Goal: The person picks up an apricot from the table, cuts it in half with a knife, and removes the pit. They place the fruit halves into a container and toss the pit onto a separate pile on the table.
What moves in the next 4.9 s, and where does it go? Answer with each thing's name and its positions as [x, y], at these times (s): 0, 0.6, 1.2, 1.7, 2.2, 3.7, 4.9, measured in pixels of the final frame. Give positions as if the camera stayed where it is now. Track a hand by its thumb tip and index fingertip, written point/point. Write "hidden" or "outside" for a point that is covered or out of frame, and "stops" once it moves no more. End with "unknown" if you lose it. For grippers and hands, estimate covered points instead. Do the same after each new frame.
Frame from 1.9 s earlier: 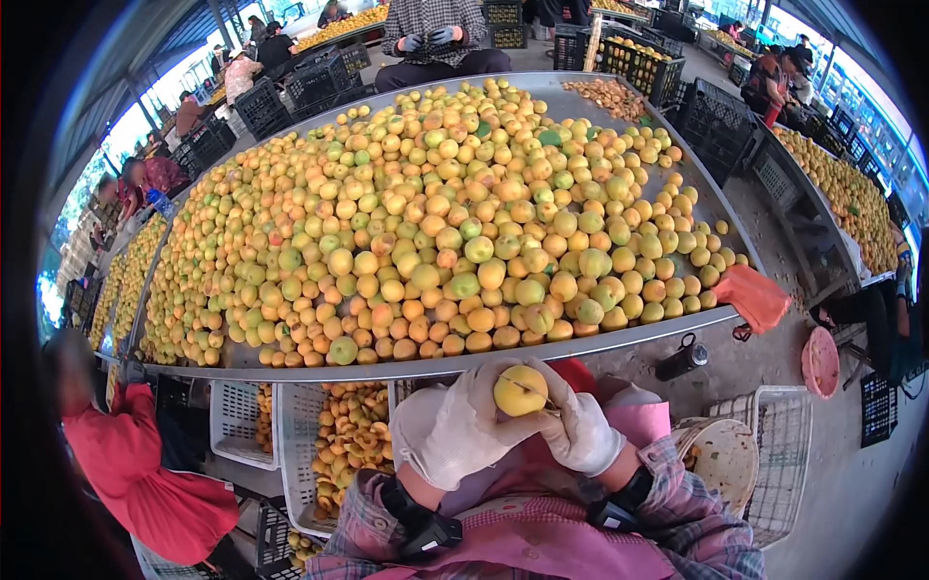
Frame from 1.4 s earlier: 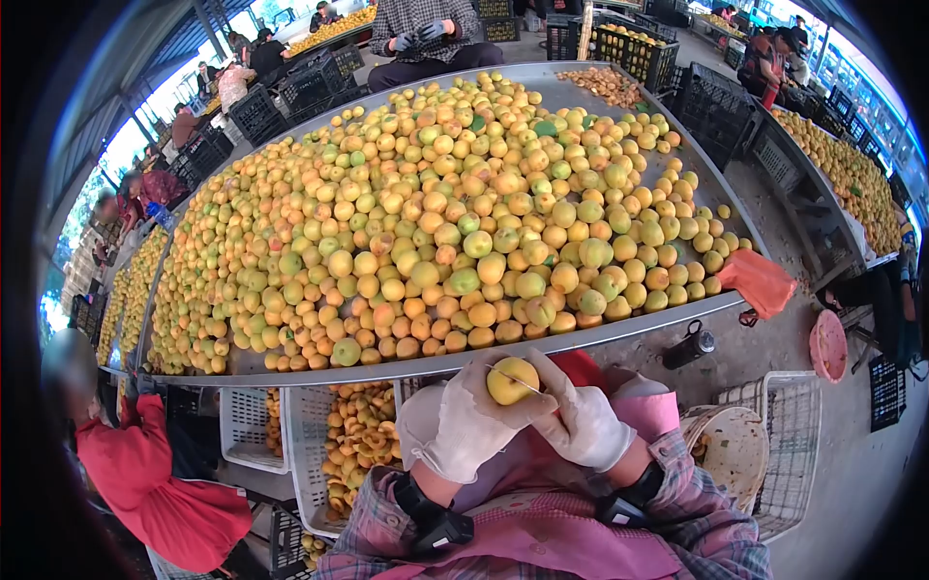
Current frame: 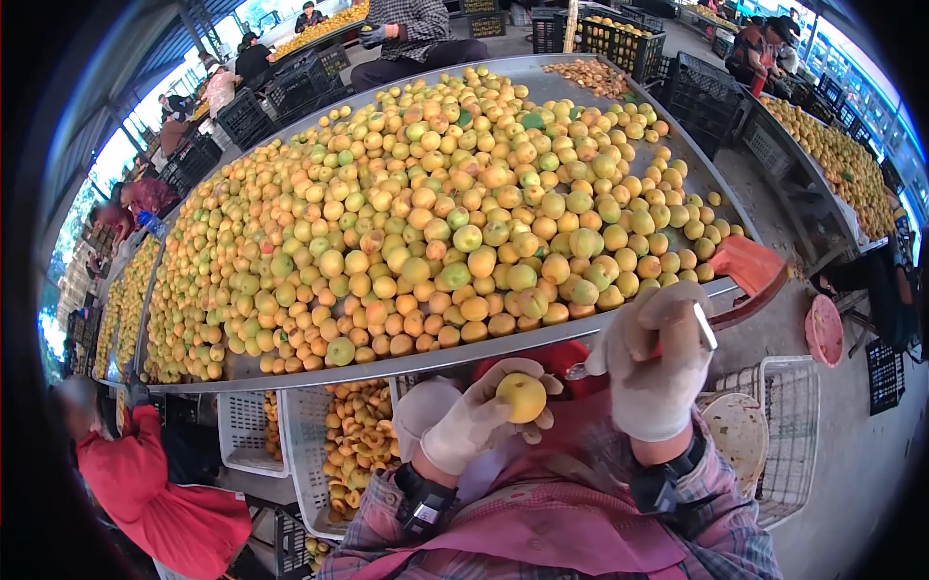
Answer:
red-handled pitting knife: [679, 331] [638, 359] [581, 344] [560, 387] [608, 375] [604, 353] [534, 418]
yellow apricot: [520, 397] [532, 412] [534, 412] [524, 420] [529, 421] [489, 389] [490, 403]
left hand: [508, 404]/[540, 364] [530, 389]/[557, 387] [539, 418]/[544, 388] [547, 428]/[534, 381] [528, 411]/[541, 395] [495, 378]/[495, 368] [300, 427]/[306, 433]
right hand: [667, 303]/[651, 313] [582, 344]/[562, 348] [529, 352]/[524, 342] [526, 384]/[513, 371] [573, 357]/[556, 343] [572, 330]/[563, 314] [508, 400]/[485, 391]

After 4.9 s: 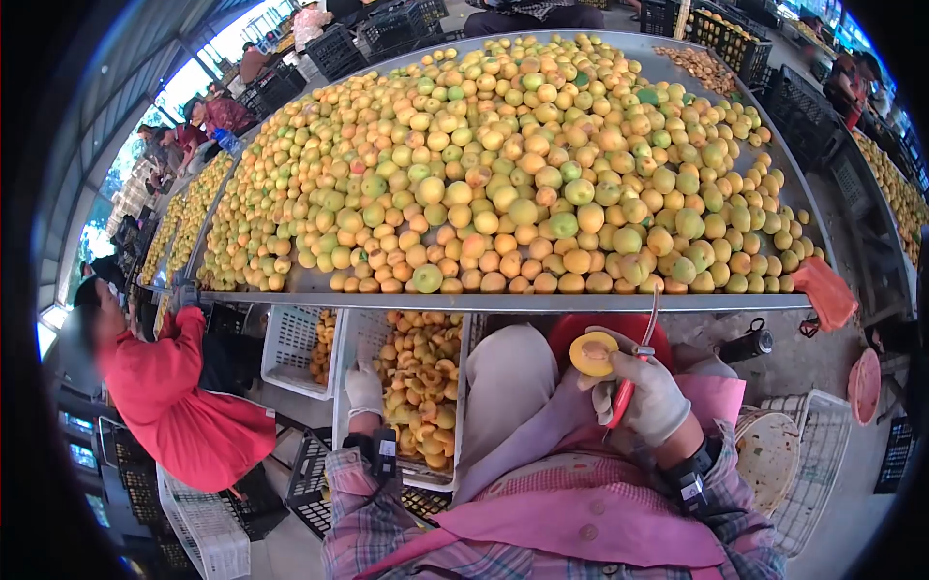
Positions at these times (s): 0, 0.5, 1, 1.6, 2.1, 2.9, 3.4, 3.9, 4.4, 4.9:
red-handled pitting knife: [633, 377] [630, 369] [694, 352] [749, 364] [739, 331] [692, 341] [640, 322] [643, 337] [677, 328] [757, 283]
yellow apricot: [594, 354] [588, 351] [608, 354] [631, 364] [632, 373] [636, 388] [594, 361] [553, 334] hidden hidden
brown apricot pit: [595, 351] [589, 350] [609, 354] [635, 365] [636, 375] [639, 392] [626, 371] [611, 351] hidden hidden
left hand: [362, 350]/[365, 358] [506, 355]/[518, 329] [614, 369]/[617, 342] [646, 381]/[646, 357] [641, 397]/[646, 370] [647, 408]/[649, 373] [607, 333]/[616, 310] [561, 344]/[551, 326] [405, 395]/[401, 392] [425, 358]/[427, 359]
right hand: [615, 353]/[588, 341] [612, 353]/[587, 331] [679, 328]/[661, 314] [731, 317]/[709, 297] [716, 297]/[692, 287] [719, 290]/[706, 285] [613, 325]/[604, 316] [623, 342]/[605, 321] [661, 319]/[647, 314] [746, 268]/[741, 265]

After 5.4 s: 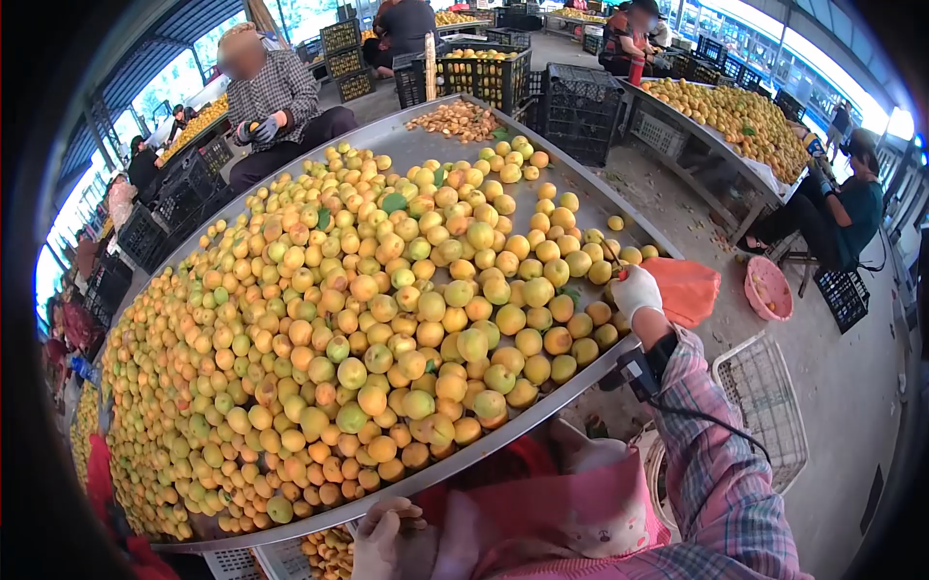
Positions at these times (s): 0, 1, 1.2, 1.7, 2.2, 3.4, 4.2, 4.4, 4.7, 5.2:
red-handled pitting knife: [621, 271] [566, 237] [568, 233] [554, 302] [556, 204] [504, 252] [468, 547] [483, 558] [476, 575] [477, 575]
yellow apricot: hidden hidden hidden hidden hidden hidden [418, 547] [434, 567] outside outside
left hand: [389, 508]/[402, 502] [402, 476]/[419, 464] [391, 471]/[416, 460] [352, 459]/[350, 455] [357, 450]/[353, 445] [362, 458]/[357, 451] [433, 570]/[405, 517] outside/[429, 540] outside/[450, 552] outside/[456, 558]
right hand: [617, 279]/[620, 275] [566, 245]/[568, 238] [564, 246]/[571, 234] [536, 308]/[536, 298] [543, 208]/[558, 201] [480, 263]/[481, 257] [445, 570]/[427, 512] [472, 576]/[447, 537] outside/[442, 550] outside/[447, 548]

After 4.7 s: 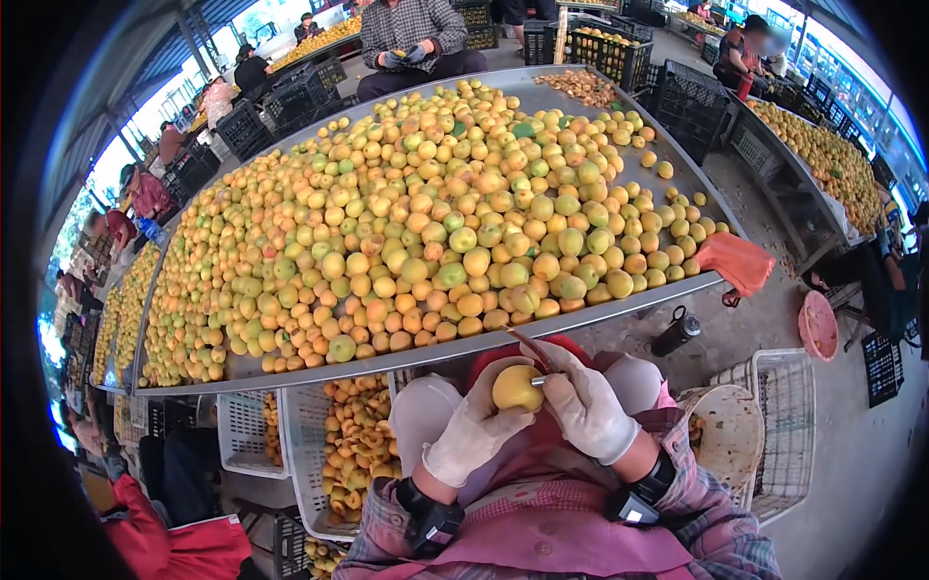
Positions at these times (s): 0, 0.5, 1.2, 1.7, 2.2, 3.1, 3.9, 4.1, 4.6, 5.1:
red-handled pitting knife: [552, 374] [555, 371] [585, 378] [574, 389] [571, 390] [571, 394] [570, 386] [574, 387] [576, 393] [579, 395]
yellow apricot: [518, 390] [524, 390] [524, 376] [531, 380] [542, 385] [537, 376] [543, 363] [543, 364] [547, 373] [548, 376]
left hand: [531, 413]/[525, 366] [542, 416]/[530, 371] [526, 384]/[528, 352] [539, 390]/[539, 356] [557, 404]/[556, 366] [556, 396]/[537, 354] [570, 390]/[542, 347] [569, 387]/[542, 348] [569, 390]/[540, 342] [572, 397]/[543, 357]
right hand: [547, 380]/[529, 345] [549, 381]/[537, 339] [582, 391]/[575, 379] [569, 407]/[572, 388] [564, 409]/[570, 388] [556, 404]/[563, 379] [549, 396]/[561, 371] [551, 395]/[564, 368] [551, 401]/[563, 378] [552, 408]/[562, 384]

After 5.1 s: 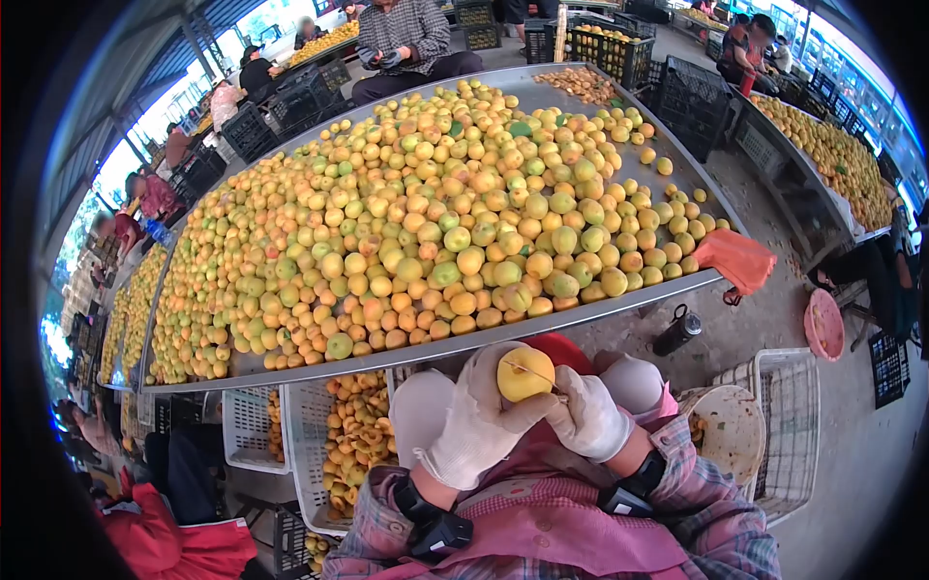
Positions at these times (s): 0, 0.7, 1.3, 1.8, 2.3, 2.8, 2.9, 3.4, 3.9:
red-handled pitting knife: [560, 394] [541, 390] [550, 414] [571, 419] [528, 419] [531, 453] [538, 440] [572, 396] [547, 361]
yellow apricot: [525, 374] [507, 362] [514, 400] [526, 389] [481, 391] [477, 389] [476, 389] [472, 386] [513, 386]
left hand: [548, 396]/[522, 355] [534, 373]/[506, 345] [534, 412]/[516, 383] [518, 429]/[510, 394] [476, 404]/[475, 394] [335, 465]/[332, 463] [343, 460]/[340, 449] [478, 398]/[475, 360] [527, 398]/[517, 362]
right hand: [533, 407]/[543, 382] [514, 393]/[524, 341] [514, 437]/[497, 379] [530, 420]/[510, 371] [506, 413]/[491, 364] [520, 430]/[501, 434] [535, 413]/[515, 413] [561, 385]/[552, 412] [524, 371]/[524, 366]

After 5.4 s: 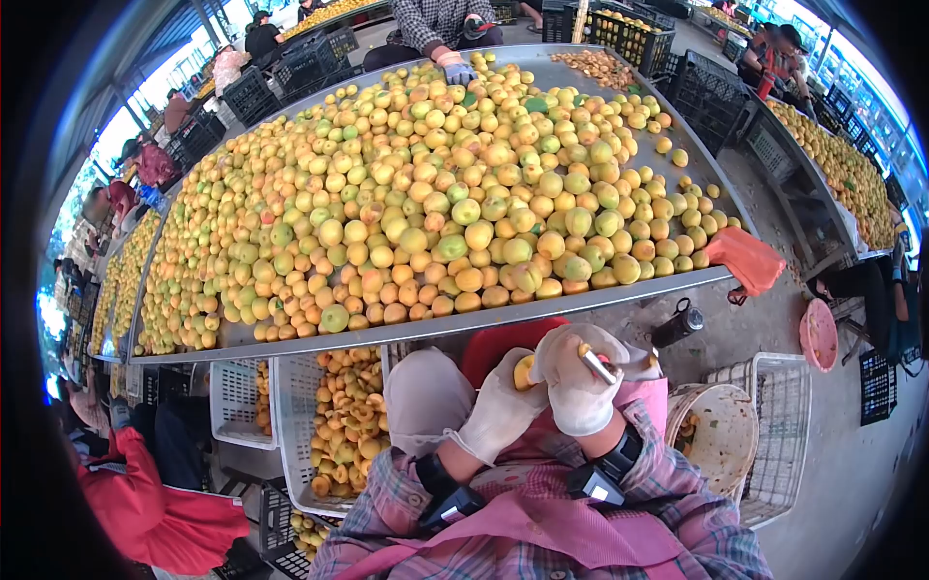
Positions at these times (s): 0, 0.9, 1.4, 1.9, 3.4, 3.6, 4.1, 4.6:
red-handled pitting knife: [602, 362] [628, 312] [549, 333] [623, 235] [545, 184] [551, 180] [561, 322] [540, 340]
yellow apricot: [525, 373] [523, 371] [506, 339] hidden hidden hidden hidden hidden
yellow-green apricot: hidden hidden hidden hidden [525, 185] [521, 195] [487, 325] [496, 347]
left hand: [554, 386]/[537, 361] [548, 396]/[532, 355] [515, 358]/[503, 329] [357, 395]/[354, 392] [406, 346]/[408, 339] [427, 310]/[435, 300] [457, 319]/[487, 304] [469, 343]/[500, 321]
right hand: [556, 337]/[557, 358] [627, 282]/[612, 321] [526, 342]/[528, 329] [601, 239]/[598, 244] [537, 204]/[544, 188] [523, 208]/[531, 192] [530, 334]/[518, 322] [541, 347]/[522, 318]

